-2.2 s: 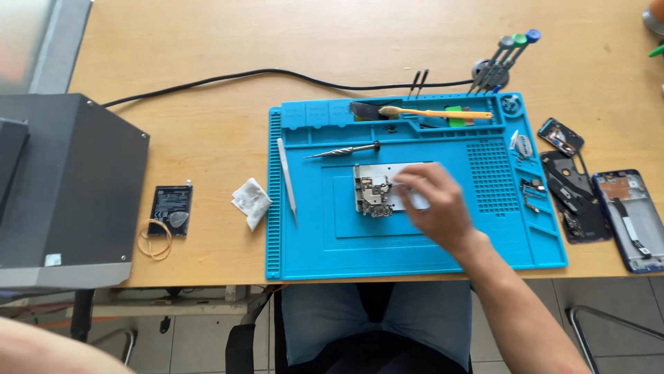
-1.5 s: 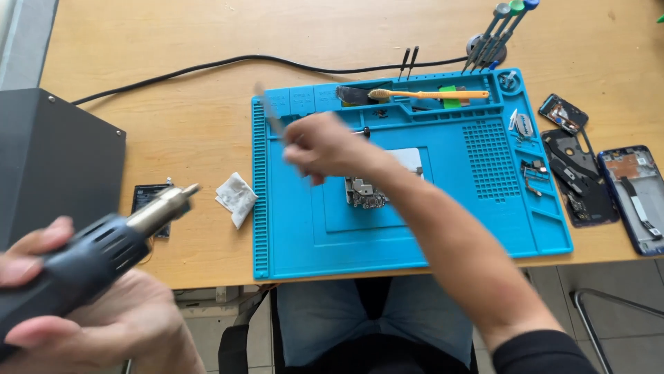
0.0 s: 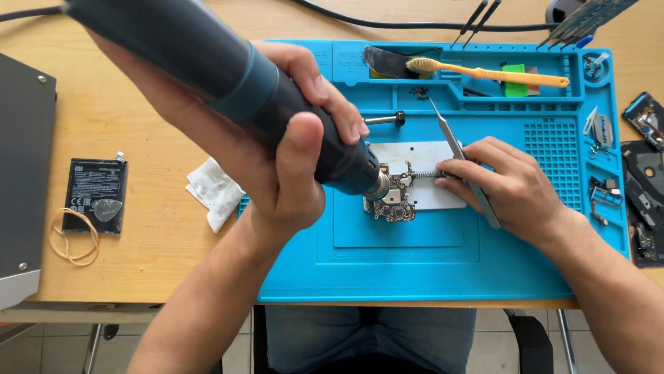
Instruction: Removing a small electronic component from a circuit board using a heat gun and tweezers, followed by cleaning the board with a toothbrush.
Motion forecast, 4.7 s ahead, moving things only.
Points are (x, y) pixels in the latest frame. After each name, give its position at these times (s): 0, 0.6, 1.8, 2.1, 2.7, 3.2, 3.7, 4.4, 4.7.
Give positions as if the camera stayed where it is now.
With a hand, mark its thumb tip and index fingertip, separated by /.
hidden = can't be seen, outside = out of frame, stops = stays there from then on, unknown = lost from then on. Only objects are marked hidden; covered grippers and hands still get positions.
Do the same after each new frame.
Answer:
dark hot air gun handle: (244, 88) (239, 155) (276, 146) (284, 151) (292, 76) (313, 93) (316, 72) (295, 109) (307, 118)
metal tweezers: (464, 166) (482, 148) (521, 186) (516, 191) (524, 173) (522, 180) (530, 149) (523, 202) (522, 204)
left hand: (305, 103)/(154, 42) (302, 169)/(290, 148) (336, 159)/(321, 150) (346, 161)/(323, 150) (364, 132)/(368, 86) (372, 110)/(341, 88) (392, 111)/(382, 83) (389, 148)/(351, 103) (406, 143)/(376, 120)
right hand: (439, 182)/(441, 163) (468, 170)/(457, 140) (496, 202)/(477, 191) (459, 208)/(454, 196) (462, 193)/(466, 180) (454, 193)/(449, 180) (468, 162)/(460, 151) (450, 209)/(452, 203) (446, 211)/(450, 208)

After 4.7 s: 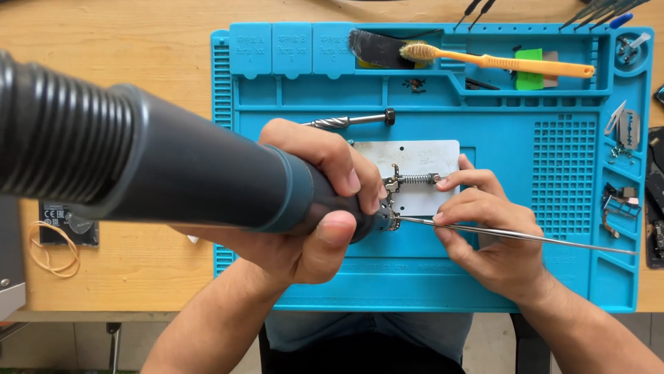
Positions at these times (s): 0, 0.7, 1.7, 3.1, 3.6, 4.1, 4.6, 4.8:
left hand: (349, 218)/(327, 166) (348, 215)/(342, 176) (351, 216)/(340, 176) (355, 214)/(344, 176) (348, 214)/(339, 175) (359, 222)/(351, 182) stops

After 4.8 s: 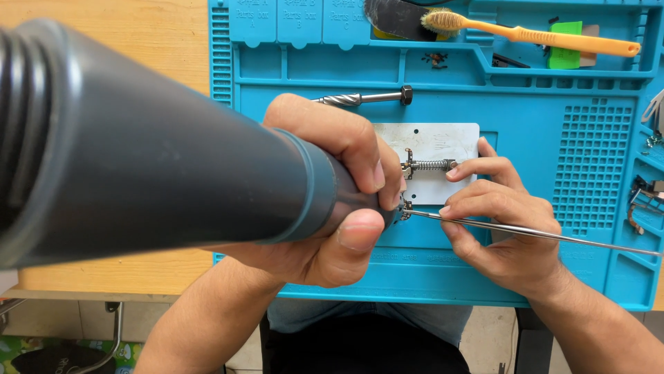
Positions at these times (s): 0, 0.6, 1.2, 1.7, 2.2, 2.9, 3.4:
dark hot air gun handle: (228, 175) (222, 178) (220, 180) (225, 183) (221, 183) (227, 182) (217, 183)

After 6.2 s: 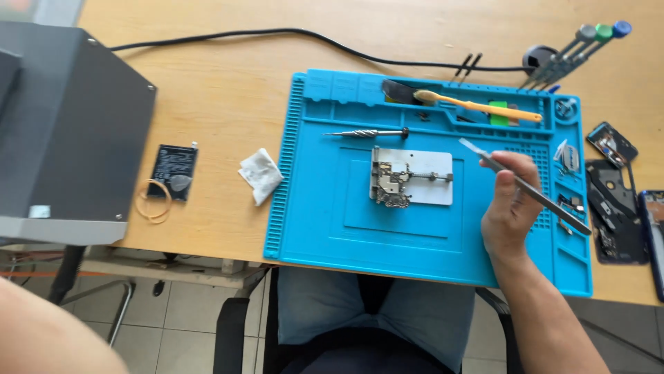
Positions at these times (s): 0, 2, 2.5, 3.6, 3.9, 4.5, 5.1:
metal tweezers: (526, 187) (512, 193) (523, 167) (520, 163) (521, 162) (519, 163) (496, 206)
white folded tissue: (260, 175) (260, 175) (260, 175) (389, 192) (379, 191) (388, 193) (339, 180)
left hand: (2, 245)/(19, 183) (292, 261)/(293, 249) (294, 199)/(285, 180) (384, 202)/(401, 200) (371, 196)/(381, 189) (385, 201)/(400, 199) (333, 189)/(344, 180)
right hand: (503, 171)/(493, 157) (526, 205)/(516, 183) (485, 156)/(482, 145) (482, 149)/(476, 136) (483, 149)/(476, 136) (480, 149)/(475, 136) (457, 193)/(454, 182)

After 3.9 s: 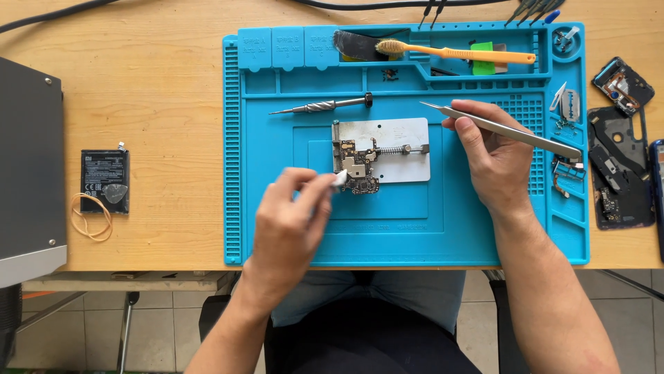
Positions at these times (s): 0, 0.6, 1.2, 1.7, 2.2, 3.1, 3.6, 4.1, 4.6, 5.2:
metal tweezers: (503, 129) (501, 130) (474, 187) (452, 205) (450, 206) (451, 205) (448, 207) (461, 200) stops
white folded tissue: (339, 180) (351, 181) (293, 171) (285, 163) (285, 165) (286, 164) (286, 163) (345, 168) (352, 172) (345, 184)
left hand: (329, 189)/(338, 180) (345, 193)/(363, 188) (285, 185)/(295, 174) (279, 176)/(286, 167) (281, 176)/(287, 167) (282, 176)/(288, 167) (282, 176)/(288, 168) (331, 184)/(345, 173) (347, 187)/(361, 186) (336, 195)/(347, 188)
right hand: (458, 116)/(450, 100) (454, 117)/(449, 100) (428, 174)/(424, 161) (405, 199)/(399, 192) (404, 199)/(397, 192) (404, 199)/(396, 191) (404, 199)/(395, 192) (416, 191)/(410, 182) (419, 185)/(414, 173) (423, 182)/(418, 170)

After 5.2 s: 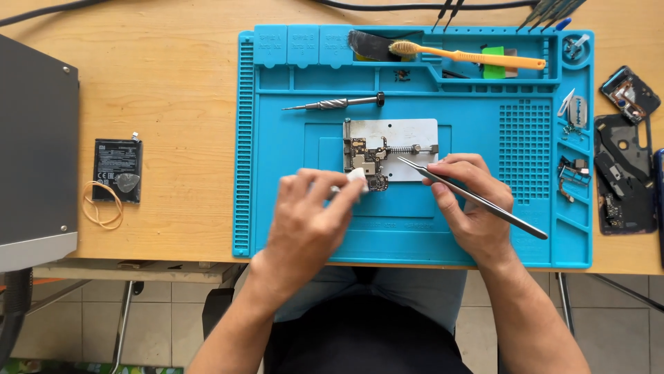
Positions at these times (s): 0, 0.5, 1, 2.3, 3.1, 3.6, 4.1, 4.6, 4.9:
metal tweezers: (474, 197) (500, 192) (500, 189) (529, 202) (489, 199) (476, 196) (468, 196) (472, 148) (471, 161)
white folded tissue: (356, 180) (309, 218) (428, 152) hidden (340, 91) (349, 158) (358, 155) (360, 151) (363, 150)
left hand: (347, 190)/(358, 183) (304, 202)/(309, 195) (420, 153)/(420, 148) (400, 155)/(403, 149) (335, 102)/(336, 111) (337, 164)/(342, 160) (347, 157)/(352, 152) (345, 160)/(348, 156) (349, 160)/(354, 159)
right hand: (433, 181)/(428, 168) (474, 171)/(473, 153) (473, 166)/(468, 148) (505, 180)/(502, 166) (460, 179)/(460, 164) (444, 182)/(442, 169) (438, 181)/(433, 169) (445, 153)/(445, 136) (442, 156)/(441, 145)

